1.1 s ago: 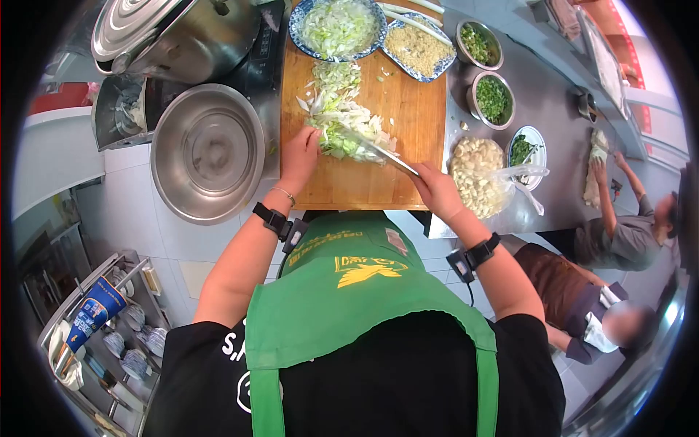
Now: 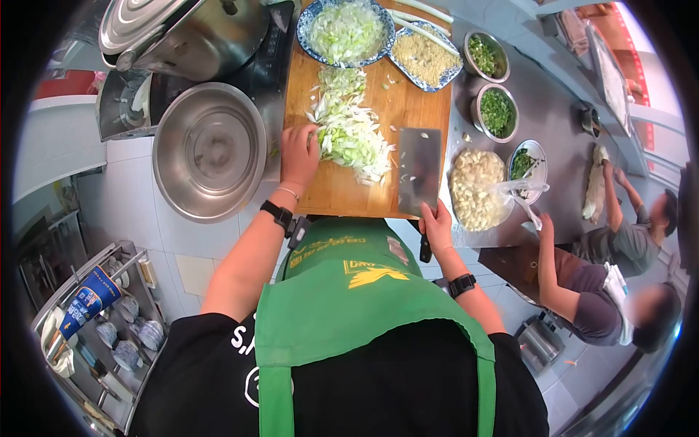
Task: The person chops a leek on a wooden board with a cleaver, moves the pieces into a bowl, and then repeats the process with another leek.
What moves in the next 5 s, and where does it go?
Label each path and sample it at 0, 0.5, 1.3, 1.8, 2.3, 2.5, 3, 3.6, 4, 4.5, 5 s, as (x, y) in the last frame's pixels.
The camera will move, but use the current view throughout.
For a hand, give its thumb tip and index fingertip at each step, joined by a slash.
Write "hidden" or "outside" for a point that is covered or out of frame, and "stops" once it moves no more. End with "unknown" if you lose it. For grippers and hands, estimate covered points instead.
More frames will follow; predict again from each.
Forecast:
steel cleaver with black handle: (419, 175) (384, 170) (392, 126) (379, 64) (407, 82) (416, 112) (361, 126) (369, 145) (394, 122) (401, 72) (418, 104)
large pile of sliced leek: (354, 140) (360, 140) (368, 76) (353, 24) (353, 22) (345, 30) stops
handful of sliced leek: hidden hidden (347, 79) (347, 79) (347, 79) (347, 79) (339, 101) (355, 112) (383, 74) (356, 12) hidden
left hand: (318, 141)/(317, 132) (364, 159)/(341, 127) (390, 99)/(356, 63) (378, 49)/(363, 13) (366, 33)/(361, 8) (343, 41)/(338, 24) (342, 107)/(333, 93) (364, 125)/(349, 100) (402, 102)/(373, 62) (365, 26)/(360, 4) (326, 76)/(323, 61)
right hand: (421, 203)/(420, 202) (377, 195)/(378, 192) (380, 133)/(380, 134) (371, 69)/(370, 66) (424, 120)/(421, 114) (431, 157)/(428, 145) (391, 169)/(387, 153) (365, 176)/(366, 173) (391, 148)/(392, 146) (412, 106)/(410, 103) (441, 152)/(440, 130)

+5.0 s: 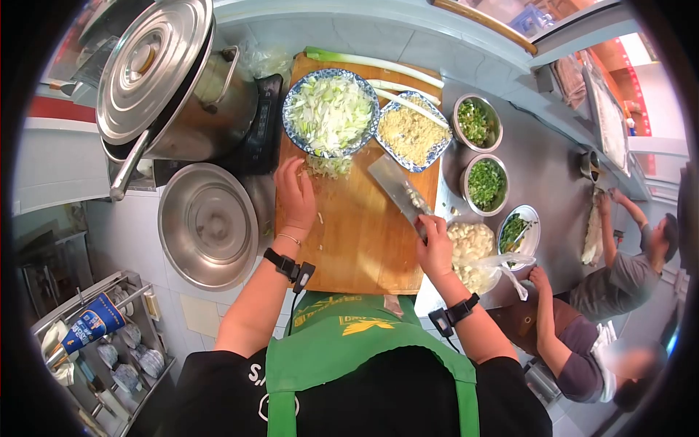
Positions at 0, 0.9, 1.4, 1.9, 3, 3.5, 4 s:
steel cleaver with black handle: (401, 191) (380, 216) (404, 220) (348, 197) (348, 226) (357, 164) (387, 210)
small heap of leek bits: (329, 166) (329, 166) (329, 166) (323, 194) (328, 205) (332, 104) hidden
left hand: (309, 172)/(305, 157) (385, 204)/(369, 190) (317, 171)/(312, 157) (337, 193)/(335, 174) (350, 215)/(325, 186) (351, 111)/(354, 96) (318, 165)/(317, 165)
right hand: (423, 238)/(421, 218) (399, 242)/(399, 236) (424, 264)/(426, 253) (374, 238)/(373, 226) (341, 254)/(343, 250) (363, 192)/(363, 187) (398, 237)/(397, 232)

